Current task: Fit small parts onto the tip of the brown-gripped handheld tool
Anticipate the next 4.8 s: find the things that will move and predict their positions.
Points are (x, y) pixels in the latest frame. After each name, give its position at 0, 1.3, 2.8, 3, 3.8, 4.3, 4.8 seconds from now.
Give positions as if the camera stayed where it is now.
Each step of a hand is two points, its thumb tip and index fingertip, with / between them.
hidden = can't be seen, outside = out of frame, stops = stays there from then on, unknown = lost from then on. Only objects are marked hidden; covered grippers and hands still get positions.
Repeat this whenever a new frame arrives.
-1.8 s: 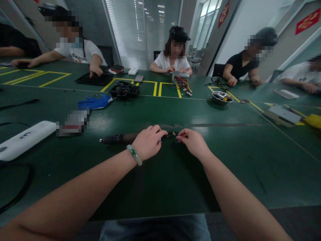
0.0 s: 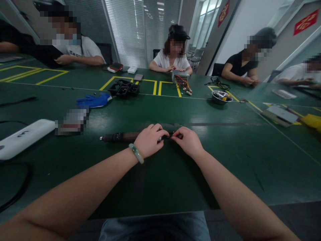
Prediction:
brown-gripped corded electric screwdriver: (134, 137) (144, 135) hidden hidden hidden (197, 123) (140, 135)
left hand: (163, 140)/(168, 136) (170, 169)/(174, 168) (170, 170)/(173, 168) (170, 170)/(173, 168) (171, 169)/(174, 168) (172, 168)/(176, 165) (162, 141)/(168, 123)
right hand: (173, 138)/(175, 137) (180, 134)/(181, 135) unknown

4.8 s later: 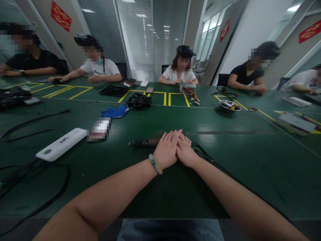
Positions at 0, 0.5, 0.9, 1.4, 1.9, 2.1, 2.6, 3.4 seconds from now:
left hand: (178, 148)/(183, 132) (183, 148)/(185, 138) (181, 147)/(183, 141) (179, 146)/(184, 142) (179, 147)/(184, 142) (179, 147)/(184, 143) (179, 147)/(184, 143) (188, 172)/(193, 175)
right hand: (175, 143)/(172, 136) (198, 155)/(200, 155) (197, 137)/(197, 138) (190, 146)/(192, 146) (188, 146)/(190, 145) stops

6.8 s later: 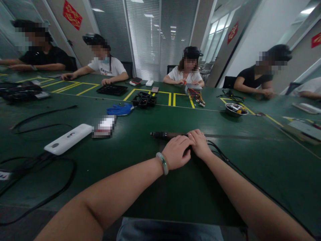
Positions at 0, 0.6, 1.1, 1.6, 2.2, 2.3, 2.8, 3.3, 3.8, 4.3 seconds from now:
brown-gripped corded electric screwdriver: (177, 137) (163, 142) (159, 142) stops
left hand: (190, 153)/(195, 147) (188, 151)/(192, 138) (182, 149)/(187, 141) (185, 149)/(189, 144) (184, 147)/(189, 144) (184, 147)/(189, 144) (184, 147)/(188, 144) (184, 147)/(188, 144) (185, 147)/(188, 144) (192, 171)/(193, 175)

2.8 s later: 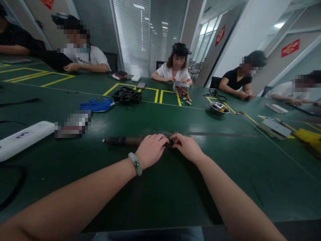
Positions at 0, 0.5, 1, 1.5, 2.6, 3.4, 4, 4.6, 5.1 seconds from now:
brown-gripped corded electric screwdriver: (136, 141) (136, 141) (136, 142) (136, 142) hidden (241, 146) (181, 133) (143, 142) (142, 141)
left hand: (165, 146)/(169, 143) (165, 147)/(169, 143) (165, 147)/(169, 143) (171, 172)/(172, 176) (169, 173)/(170, 179) (169, 173)/(170, 178) (170, 174)/(171, 179) (167, 143)/(172, 135) (169, 147)/(170, 136)

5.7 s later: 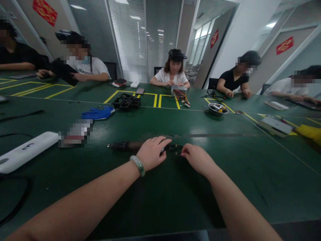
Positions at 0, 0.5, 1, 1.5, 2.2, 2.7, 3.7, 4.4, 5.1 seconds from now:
brown-gripped corded electric screwdriver: (138, 146) (139, 146) (138, 146) (138, 147) (138, 148) (138, 148) (138, 147) (172, 145) (196, 145)
left hand: (165, 152)/(170, 141) (165, 151)/(172, 145) (165, 153)/(171, 149) (165, 154)/(170, 149) (165, 154)/(170, 149) (165, 154)/(170, 149) (165, 153)/(170, 148) (168, 172)/(172, 174) (168, 171)/(172, 174)
right hand: (183, 154)/(183, 154) (181, 146)/(180, 146) (181, 150)/(180, 150) (179, 151)/(178, 151) (176, 152)/(174, 152) (176, 151)/(175, 151) (175, 147)/(173, 146) (204, 146)/(201, 145) unknown

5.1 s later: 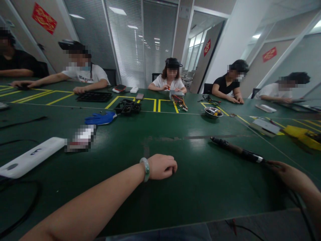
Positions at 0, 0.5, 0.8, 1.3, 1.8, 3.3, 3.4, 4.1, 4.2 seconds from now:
brown-gripped corded electric screwdriver: (195, 146) (211, 145) (220, 145) (146, 149) (144, 149) stops
left hand: (171, 170)/(175, 173) (172, 170)/(175, 172) (173, 171)/(175, 173) (165, 154)/(172, 143) (166, 151)/(168, 143) (170, 152)/(173, 148) stops

